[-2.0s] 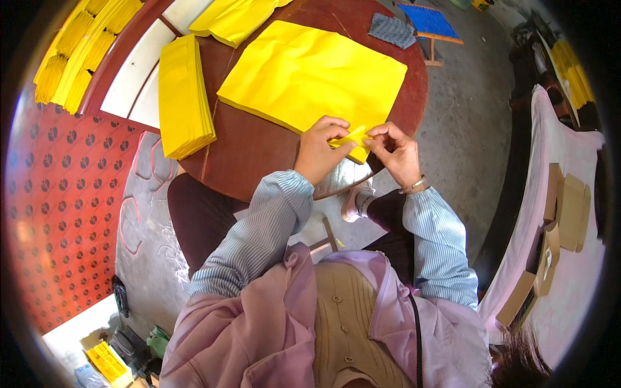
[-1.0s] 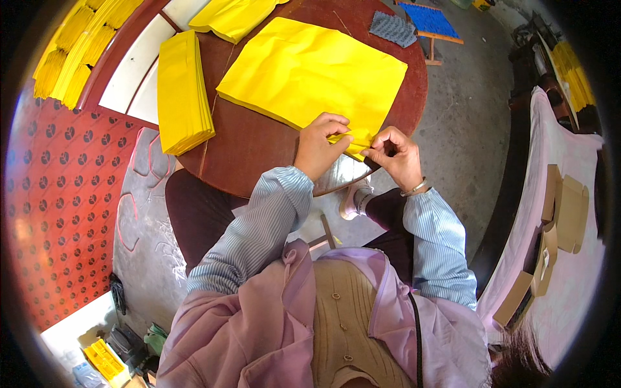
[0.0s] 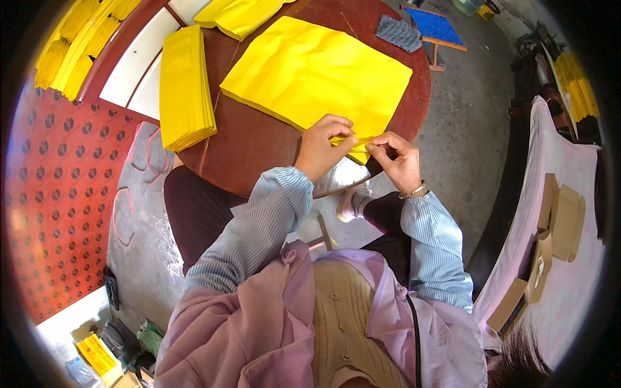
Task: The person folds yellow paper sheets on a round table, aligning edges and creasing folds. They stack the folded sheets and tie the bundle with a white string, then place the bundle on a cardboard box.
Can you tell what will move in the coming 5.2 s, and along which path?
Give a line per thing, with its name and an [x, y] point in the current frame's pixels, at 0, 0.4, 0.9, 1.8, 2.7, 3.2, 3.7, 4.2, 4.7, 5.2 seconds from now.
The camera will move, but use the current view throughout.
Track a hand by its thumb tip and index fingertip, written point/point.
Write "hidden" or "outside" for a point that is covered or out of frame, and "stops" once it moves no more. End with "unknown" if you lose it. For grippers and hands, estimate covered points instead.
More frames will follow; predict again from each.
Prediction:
right hand: [369, 147]/[372, 145] [371, 145]/[372, 142] [404, 73]/[407, 67] [385, 148]/[387, 140] [368, 152]/[372, 147] stops

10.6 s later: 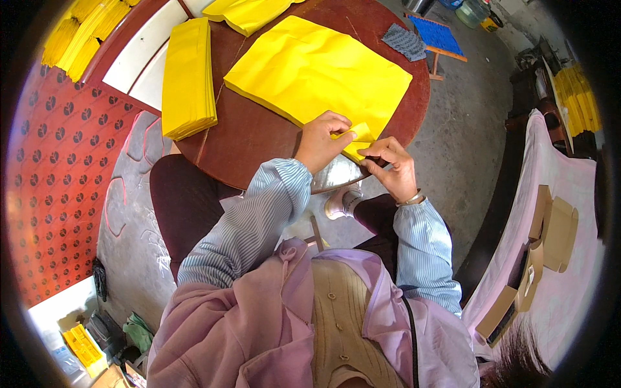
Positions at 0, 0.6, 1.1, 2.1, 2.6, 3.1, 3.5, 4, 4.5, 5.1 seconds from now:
left hand: [352, 136]/[348, 132] [348, 137]/[346, 134] [348, 136]/[347, 133] [345, 141]/[348, 136] [343, 145]/[347, 136] [352, 149]/[351, 139] [354, 150]/[355, 144] [353, 145]/[349, 139] [351, 137]/[347, 133] [348, 137]/[346, 133]
right hand: [365, 161]/[365, 152] [364, 155]/[368, 150] [362, 161]/[367, 149] [363, 153]/[368, 149] [363, 152]/[368, 148] [381, 133]/[381, 134] [411, 60]/[415, 53] [413, 60]/[422, 60] [366, 162]/[365, 151] [366, 154]/[368, 149]

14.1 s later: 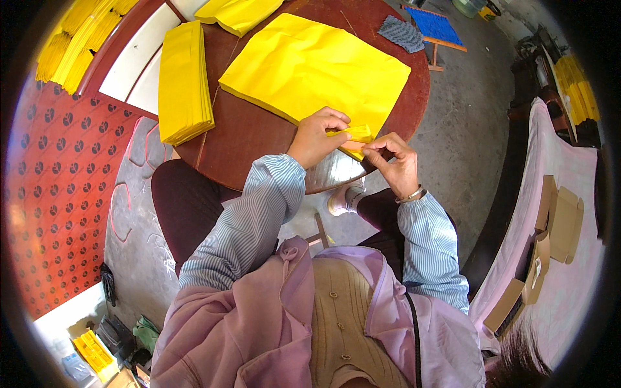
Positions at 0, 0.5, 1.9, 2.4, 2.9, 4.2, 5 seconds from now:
stack of large flat yellow paper sheets: [316, 73] [317, 74] [316, 69] [325, 79] [332, 93] [321, 92] [327, 96]
right hand: [365, 152]/[369, 148] [366, 148]/[370, 147] [357, 148]/[364, 124] [359, 144]/[366, 129] [387, 151]/[382, 139] [394, 155]/[388, 141] [392, 157]/[389, 146]

